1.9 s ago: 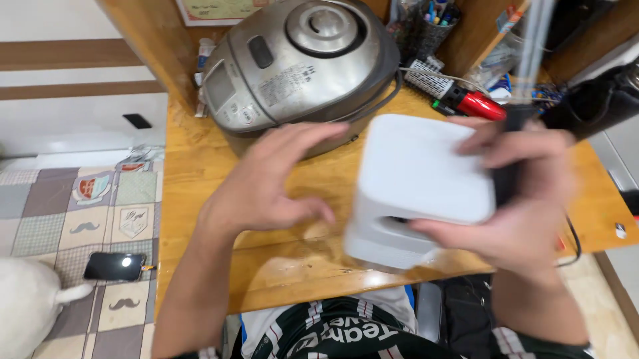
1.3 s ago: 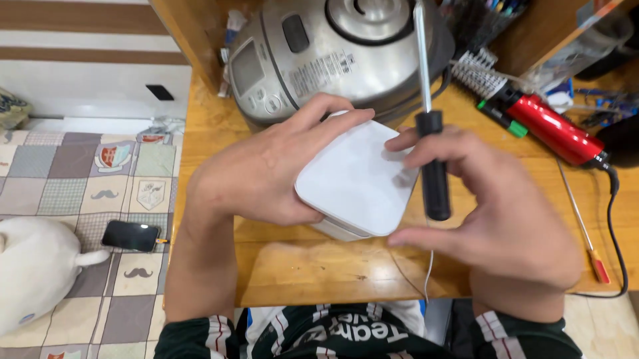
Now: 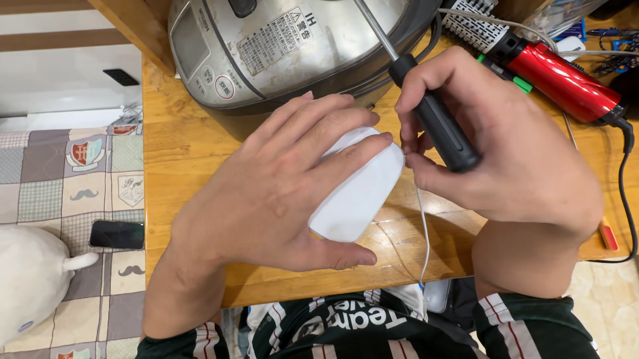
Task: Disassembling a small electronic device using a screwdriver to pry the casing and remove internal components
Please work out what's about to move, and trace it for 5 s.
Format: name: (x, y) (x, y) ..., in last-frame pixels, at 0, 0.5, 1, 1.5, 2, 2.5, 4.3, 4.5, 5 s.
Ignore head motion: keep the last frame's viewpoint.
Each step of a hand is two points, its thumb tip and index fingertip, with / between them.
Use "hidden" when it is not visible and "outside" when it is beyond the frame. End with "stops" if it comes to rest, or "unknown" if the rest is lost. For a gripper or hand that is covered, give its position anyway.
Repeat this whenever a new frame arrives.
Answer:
white fan device with cord: (354, 184) (353, 183) (354, 180) (356, 179) (359, 181) (360, 178) hidden hidden (324, 194)
translucent white plastic container: hidden hidden hidden hidden hidden hidden (510, 127) (555, 104) (538, 105)
black screwdriver handle: (435, 115) (438, 110) (442, 109) (447, 107) (447, 113) (457, 109) outside outside outside
metal screwdriver shaft: (375, 28) (383, 30) (385, 27) (391, 26) (381, 30) (388, 21) hidden hidden hidden
left hand: (381, 264)/(382, 144) (349, 238)/(383, 144) (357, 235)/(382, 139) (371, 241)/(383, 132) (370, 236)/(390, 133) (374, 237)/(392, 130) unknown
right hand: (411, 160)/(411, 108) (406, 157)/(413, 106) (407, 153)/(413, 105) (409, 149)/(418, 99) (416, 157)/(416, 106) (420, 155)/(426, 102) (621, 89)/(632, 34) outside unknown

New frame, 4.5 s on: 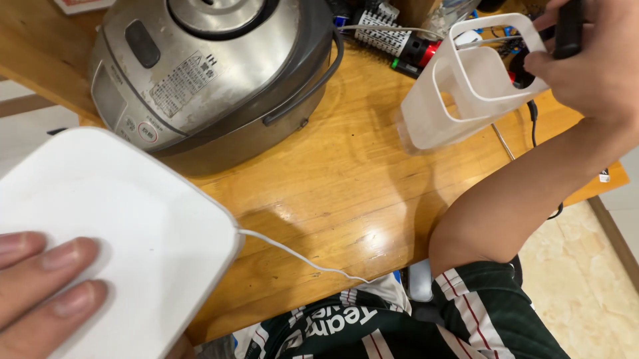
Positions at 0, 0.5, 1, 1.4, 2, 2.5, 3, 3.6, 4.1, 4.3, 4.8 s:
white fan device with cord: hidden (194, 211) (251, 216) (249, 212) (240, 207) (258, 208) (262, 212) (258, 205) stops
translucent white plastic container: (467, 88) (435, 96) (382, 108) stops
black screwdriver handle: (569, 28) (524, 59) (446, 114) (319, 171) (317, 177) (315, 195) (302, 208) (291, 203) (295, 189) (298, 187) (286, 197)

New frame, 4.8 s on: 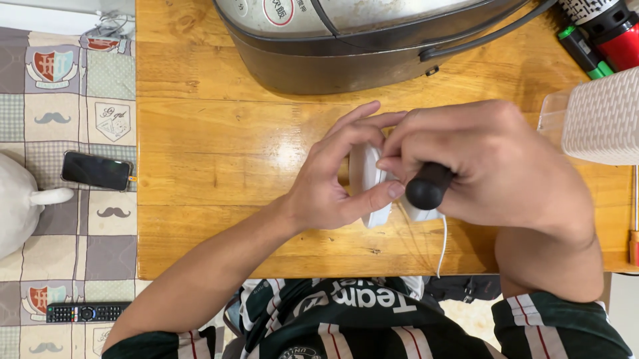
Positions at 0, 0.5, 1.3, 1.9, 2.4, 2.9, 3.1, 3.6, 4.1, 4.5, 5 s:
white fan device with cord: (381, 179) (376, 180) (377, 178) (398, 166) (404, 166) (411, 170) (408, 168) (399, 160) stops
black screwdriver handle: (429, 184) (421, 194) (410, 183) (486, 159) (559, 145) outside (597, 106) (461, 136) (367, 165) (461, 149) (471, 156)
metal screwdriver shaft: hidden hidden hidden hidden (414, 158) (566, 95) (434, 130) (339, 156) (276, 134) (320, 137) (368, 140)
left hand: (403, 188)/(385, 148) (401, 184)/(381, 152) (397, 183)/(371, 149) (399, 180)/(371, 150) (401, 183)/(374, 150) (394, 182)/(369, 136) (387, 169)/(373, 127) (346, 166)/(351, 145) (281, 144)/(322, 151) (204, 124)/(255, 117) (336, 128)/(354, 122)
right hand: (384, 170)/(408, 174) (390, 156)/(417, 181) (380, 156)/(403, 175) (432, 182)/(455, 154) (508, 186)/(459, 161) (622, 118)/(598, 121) (508, 124)/(544, 89) (456, 163)/(487, 109) (370, 189)/(361, 146) (449, 173)/(452, 117) (463, 174)/(448, 130)

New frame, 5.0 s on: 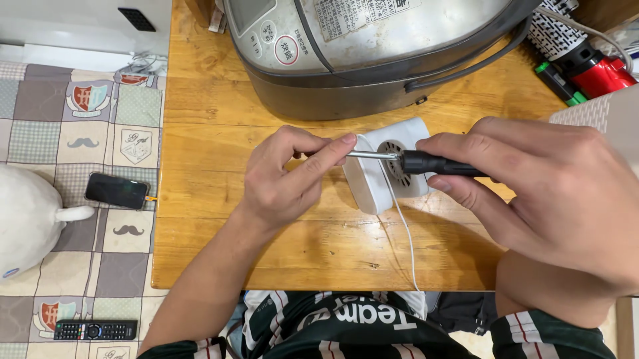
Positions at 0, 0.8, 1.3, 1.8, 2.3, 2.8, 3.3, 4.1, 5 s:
black screwdriver handle: (444, 165) (446, 144) (438, 153) (424, 153) (436, 163) (406, 170) (403, 169) (385, 170) (381, 182)
metal screwdriver shaft: (359, 154) (372, 156) (369, 155) (366, 155) (365, 171) (364, 177) (367, 178) (330, 205) (312, 209)
left hand: (332, 143)/(346, 137) (354, 155)/(349, 157) (356, 154)/(353, 153) (340, 145)/(353, 148) (352, 175)/(354, 158) (358, 176)/(358, 166) (356, 175)/(361, 171) (358, 185)/(353, 177) (354, 196)/(354, 187)
right hand: (439, 180)/(425, 144) (447, 157)/(425, 137) (432, 169)/(416, 140) (421, 170)/(405, 141) (438, 176)/(413, 148) (413, 178)/(392, 161) (416, 176)/(388, 165) (388, 186)/(364, 167) (385, 191)/(359, 185)

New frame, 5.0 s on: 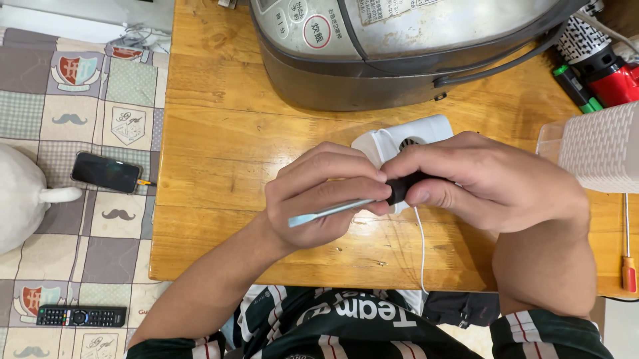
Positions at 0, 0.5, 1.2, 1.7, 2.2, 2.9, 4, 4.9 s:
white fan device with cord: (399, 146) (399, 146) (399, 146) (399, 146) (399, 146) (418, 167) stops
black screwdriver handle: (409, 184) (411, 184) (498, 159) (492, 169) (472, 172) (597, 79) (509, 68) (490, 77)
metal screwdriver shaft: (334, 210) (335, 207) (399, 155) (405, 158) (396, 159) (477, 110) (425, 119) (424, 125)
left hand: (383, 199)/(385, 190) (391, 194)/(390, 186) (370, 162)/(364, 145) (371, 151)/(373, 151) (372, 153)/(372, 152) (404, 192)/(375, 137) (420, 188)/(391, 139) (421, 183)/(385, 147)
right hand: (415, 195)/(383, 186) (419, 193)/(388, 182) (482, 168)/(453, 140) (454, 180)/(449, 151) (435, 182)/(439, 157) (615, 87)/(627, 26) (496, 92)/(486, 44) (507, 99)/(501, 50)

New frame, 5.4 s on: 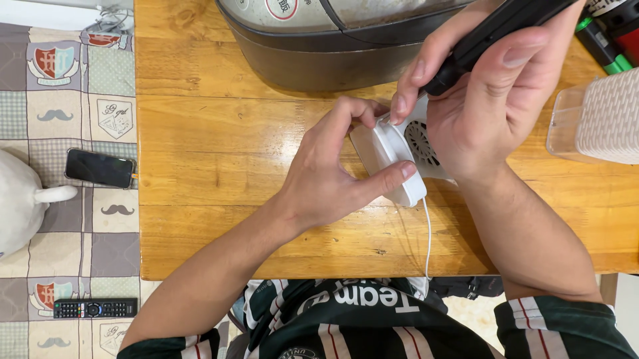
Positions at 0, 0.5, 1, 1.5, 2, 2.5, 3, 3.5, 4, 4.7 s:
white fan device with cord: (402, 153) (396, 156) (394, 156) (394, 157) (395, 159) (398, 160) (398, 161) (399, 161) (404, 160) (396, 171)
black screwdriver handle: (489, 38) (489, 48) (485, 51) (490, 45) (496, 43) (498, 44) (482, 45) (489, 47) (500, 46) (477, 127)
metal screwdriver shaft: (407, 108) hidden hidden hidden hidden hidden hidden hidden (385, 126) hidden
right hand: (507, 66)/outside (497, 75)/(497, 3) (492, 87)/(465, 21) (484, 73)/(467, 29) (484, 72)/(462, 40) (478, 77)/(462, 39) (480, 75)/(455, 36) (478, 77)/(454, 40) (555, 60)/(430, 107) (495, 158)/(423, 115)

